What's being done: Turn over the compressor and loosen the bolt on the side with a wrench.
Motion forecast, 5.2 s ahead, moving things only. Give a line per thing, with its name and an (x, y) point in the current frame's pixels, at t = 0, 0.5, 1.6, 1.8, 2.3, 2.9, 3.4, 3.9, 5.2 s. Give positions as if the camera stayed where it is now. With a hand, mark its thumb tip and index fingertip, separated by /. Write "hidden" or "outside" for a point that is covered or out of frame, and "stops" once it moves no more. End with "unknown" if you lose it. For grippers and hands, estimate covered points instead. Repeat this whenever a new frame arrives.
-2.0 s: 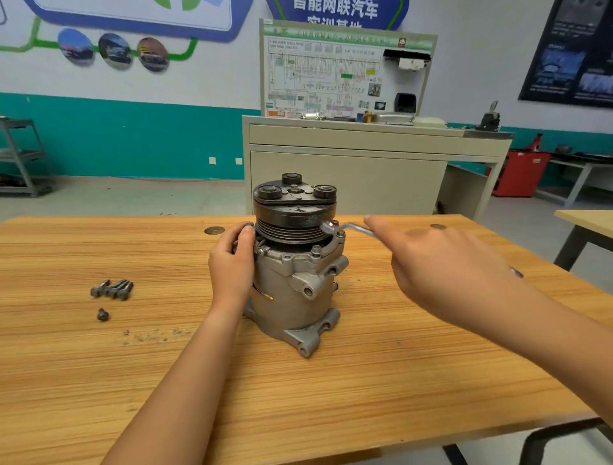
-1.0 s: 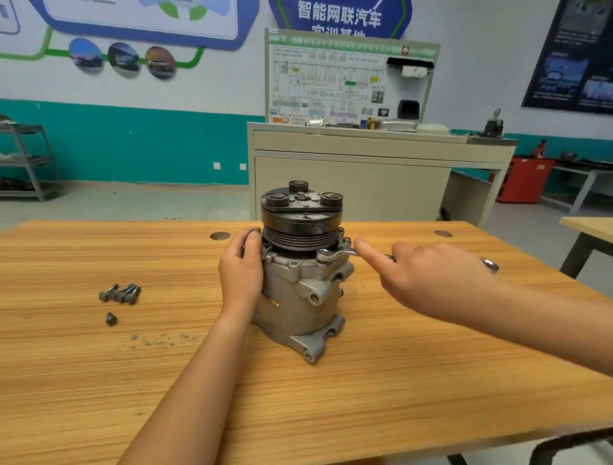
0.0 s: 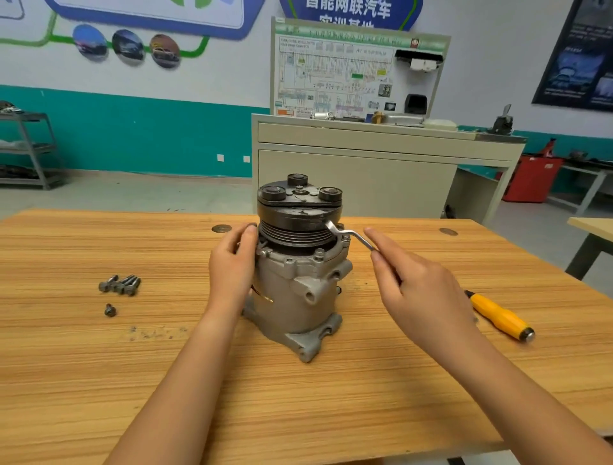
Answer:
silver offset ring wrench: (374, 250) (383, 253) (359, 245) (371, 255) (391, 255) (369, 240) (389, 221) (373, 260) (349, 251)
dark steel bolt: (319, 254) (319, 254) (342, 243) (343, 242) (342, 245) (310, 253) (317, 254) (328, 250) (328, 248)
left hand: (250, 226)/(262, 225) (262, 239)/(247, 238) (262, 242)/(248, 236) (261, 242)/(246, 236) (263, 241)/(248, 236) (241, 225)/(252, 221) (241, 231)/(244, 229) (247, 235)/(240, 234) (246, 236)/(240, 235)
right hand: (370, 257)/(355, 222) (382, 245)/(369, 221) (396, 270)/(367, 216) (393, 264)/(358, 218) (405, 261)/(356, 213) (389, 260)/(349, 237) (388, 233)/(376, 210) (385, 267)/(351, 214) (388, 263)/(343, 215)

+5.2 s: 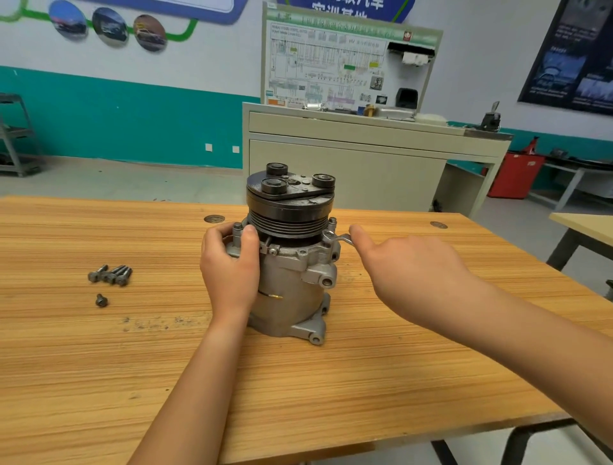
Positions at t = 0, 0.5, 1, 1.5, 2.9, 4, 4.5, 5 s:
silver offset ring wrench: (349, 241) (349, 235) (349, 202) (356, 239) (361, 243) (345, 236) (362, 215) (377, 212)
right hand: (387, 253)/(343, 205) (366, 240)/(347, 215) (365, 209)/(351, 190) (394, 250)/(353, 198) (385, 248)/(346, 206) (378, 238)/(339, 211) (376, 220)/(362, 215) (380, 219)/(360, 182)

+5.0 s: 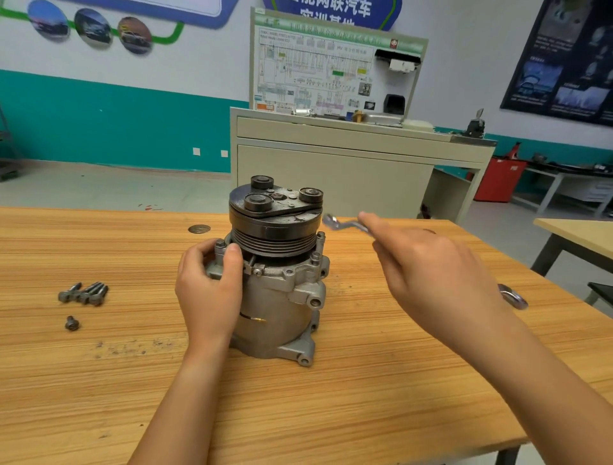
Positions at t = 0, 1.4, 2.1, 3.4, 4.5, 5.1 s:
silver offset ring wrench: (367, 230) (374, 211) (323, 257) (336, 251) (338, 252) (334, 238)
right hand: (369, 237)/(349, 198) (375, 215)/(369, 190) (347, 265)/(321, 211) (355, 256)/(328, 224) (348, 263)/(338, 231) (365, 237)/(340, 228)

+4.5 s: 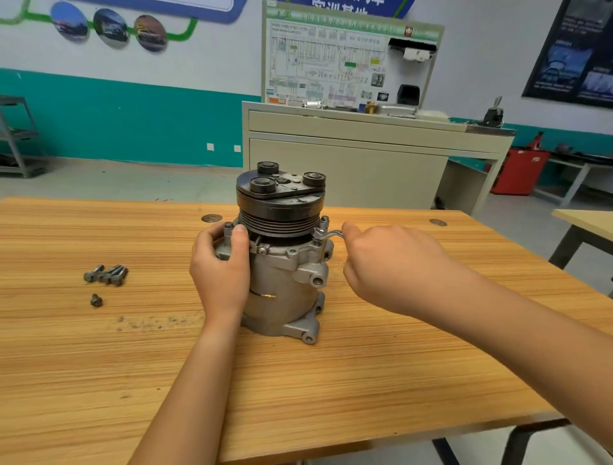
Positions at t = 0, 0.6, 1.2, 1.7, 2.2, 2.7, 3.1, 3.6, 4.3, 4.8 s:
gray metal compressor with black pulley: (281, 254) (282, 255) (280, 255) (280, 254) (280, 254) (280, 254) (280, 253) (280, 254) (274, 256) (265, 253)
silver offset ring wrench: (340, 234) (338, 222) (362, 221) (331, 233) (340, 228) (375, 181) (357, 236) (329, 234) (347, 211) (360, 246)
dark steel bolt: (319, 236) (320, 235) (318, 238) (318, 235) (319, 236) (318, 238) (318, 238) (317, 236) (301, 241) (301, 241)
left hand: (233, 225)/(227, 220) (234, 225)/(228, 222) (234, 226)/(228, 224) (233, 225)/(227, 223) (234, 225)/(228, 222) (234, 225)/(229, 222) (234, 224)/(227, 221) (233, 224)/(227, 221) (226, 215)/(234, 215) (239, 222)/(237, 218)
right hand: (349, 243)/(340, 214) (367, 221)/(343, 212) (382, 235)/(358, 206) (362, 250)/(345, 251) (379, 227)/(336, 206) (368, 199)/(366, 169) (375, 242)/(354, 219) (345, 244)/(325, 213) (355, 216)/(344, 207) (347, 249)/(341, 244)

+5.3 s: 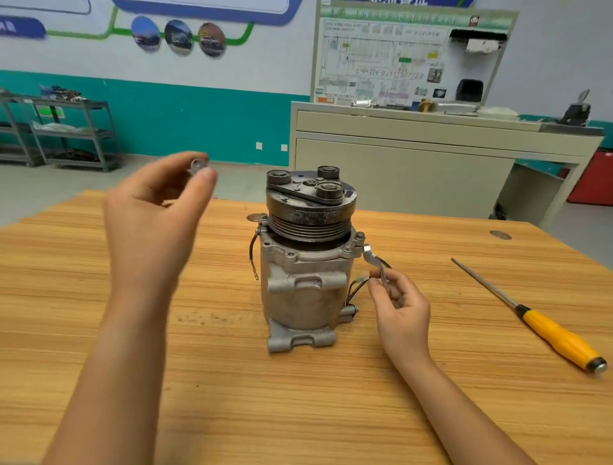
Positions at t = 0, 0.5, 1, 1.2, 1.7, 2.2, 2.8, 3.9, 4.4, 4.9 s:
silver offset ring wrench: (382, 273) (397, 272) (394, 269) (394, 273) (436, 309) (412, 286) (395, 257) (420, 271) (385, 229) (423, 227)
dark steel bolt: (197, 167) (126, 300) (165, 279) stops
left hand: (212, 170)/(209, 154) (142, 303)/(135, 297) (279, 245)/(242, 191) (303, 254)/(265, 201) (301, 257)/(267, 204) (331, 267)/(259, 203) (325, 260)/(267, 200) (325, 257)/(260, 198) (307, 253)/(242, 187) (306, 249)/(248, 189)
right hand: (369, 277)/(368, 273) (381, 275)/(381, 272) (385, 277)/(389, 247) (383, 278)/(381, 248) (425, 295)/(420, 280) (400, 295)/(394, 251) (426, 280)/(397, 223) (431, 280)/(392, 224) (408, 236)/(386, 221) (408, 230)/(386, 218)

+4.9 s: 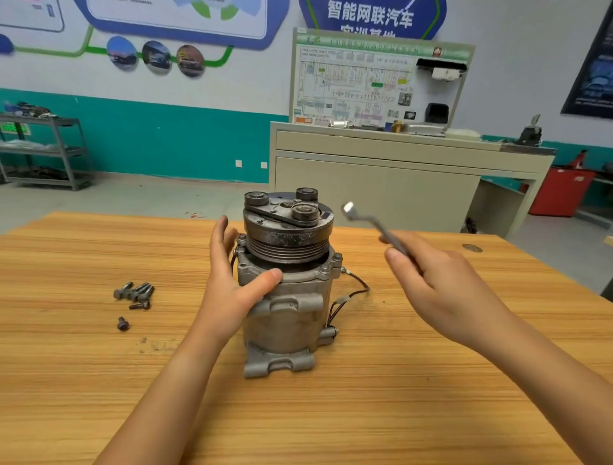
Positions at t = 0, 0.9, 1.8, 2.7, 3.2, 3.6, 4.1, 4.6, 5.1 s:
silver offset ring wrench: (399, 245) (349, 272) (375, 231) (366, 272) (360, 268) (342, 264) (383, 264) (380, 207) (367, 274)
left hand: (287, 270)/(227, 210) (273, 264)/(242, 224) (272, 262)/(229, 220) (269, 288)/(236, 248) (278, 300)/(269, 260) (279, 300)/(274, 263) (280, 302)/(278, 265) (272, 297)/(268, 262) (273, 294)/(266, 263)
right hand: (385, 249)/(364, 238) (386, 292)/(346, 234) (373, 238)/(357, 227) (356, 272)/(348, 258) (365, 270)/(340, 239) (388, 280)/(335, 228) (379, 267)/(338, 232) (379, 230)/(373, 204) (370, 275)/(350, 244)

